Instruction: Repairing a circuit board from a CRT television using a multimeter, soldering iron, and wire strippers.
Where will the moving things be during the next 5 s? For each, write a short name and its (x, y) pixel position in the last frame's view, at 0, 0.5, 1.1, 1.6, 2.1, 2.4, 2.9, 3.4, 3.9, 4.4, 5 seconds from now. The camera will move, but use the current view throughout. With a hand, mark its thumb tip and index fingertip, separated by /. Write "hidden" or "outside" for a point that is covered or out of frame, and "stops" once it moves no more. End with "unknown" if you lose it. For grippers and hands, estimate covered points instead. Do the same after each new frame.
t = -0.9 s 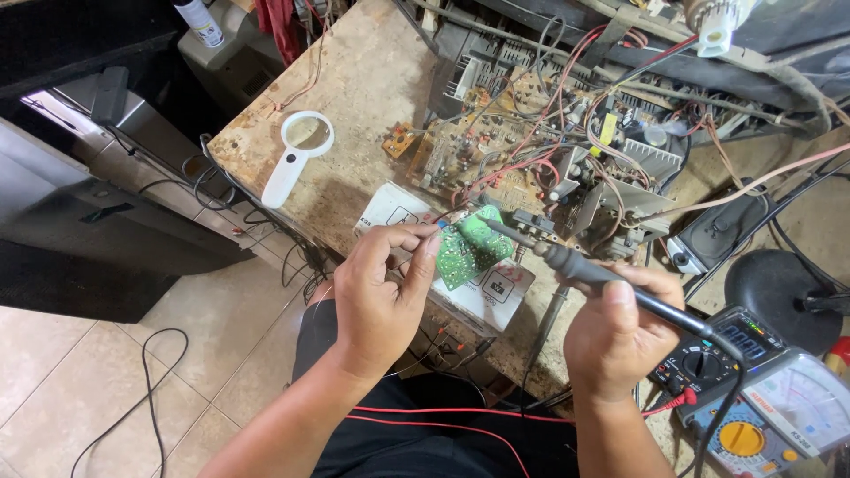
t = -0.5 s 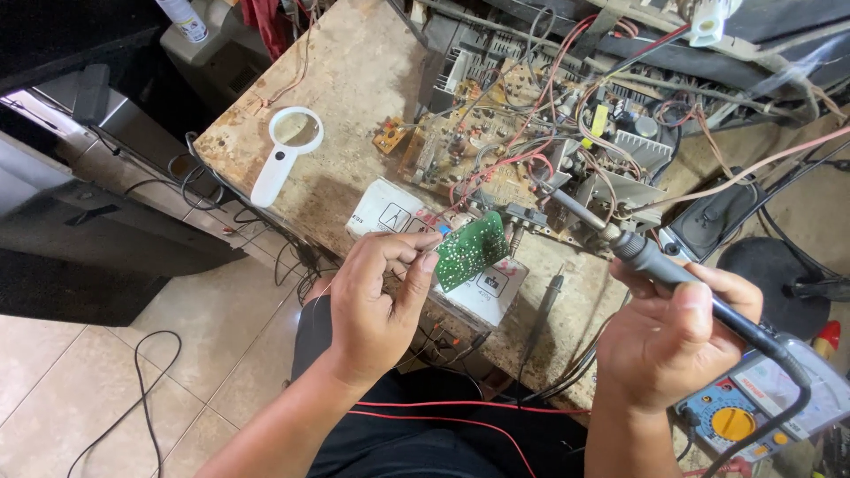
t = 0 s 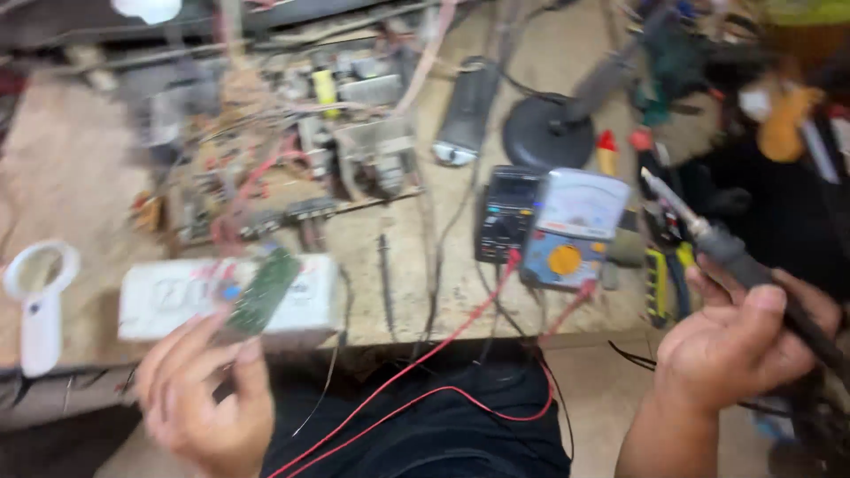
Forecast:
soldering iron: (724, 252) (777, 252) (734, 225) stops
yellow-handled wire strippers: (663, 263) (663, 263) (663, 263) (663, 263) (663, 263) (659, 270) (529, 352) (500, 348) (494, 356) (491, 352) (486, 352)
short thin dark wire: hidden hidden hidden (528, 346) (468, 383) (483, 357) (466, 313) (457, 319) (462, 318) (464, 328) (463, 327)
left hand: (246, 343)/(241, 349) (374, 377)/(367, 391) (527, 437)/(519, 417) (509, 332)/(519, 325) (465, 327)/(467, 318) (484, 316)/(476, 301) (469, 312)/(473, 303) (461, 324)/(466, 321) (455, 321)/(465, 299) (458, 323)/(461, 315) (458, 321)/(459, 316)
right hand: (768, 295)/(780, 282) (811, 262)/(780, 270) (699, 256)/(692, 251) (542, 364)/(540, 363) (657, 294)/(686, 278) (637, 298)/(665, 287) (539, 395)/(523, 361) (517, 390)/(497, 359) (508, 378)/(474, 378) (503, 375)/(474, 370) (494, 381)/(470, 371)

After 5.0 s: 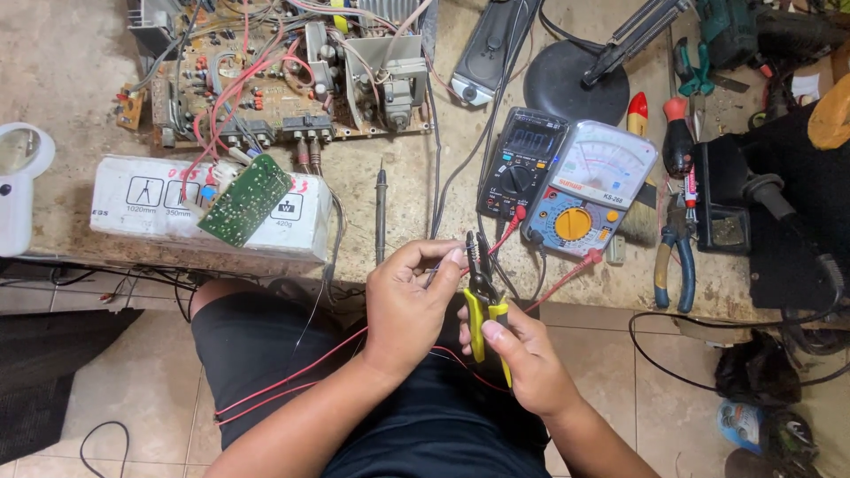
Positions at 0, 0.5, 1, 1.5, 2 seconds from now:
yellow-handled wire strippers: (483, 297) (484, 298) (486, 297) (512, 290) (517, 259)
short thin dark wire: (464, 263) (464, 260) (460, 257) (437, 258) (451, 282)
left hand: (459, 255)/(461, 252) (458, 256)/(459, 251) (449, 258)/(458, 253) (461, 256)/(412, 281) (459, 273)/(427, 305)
right hand: (487, 327)/(464, 315) (484, 322)/(465, 320) (483, 322)/(482, 279) (498, 314)/(487, 297) (475, 284)/(492, 235)

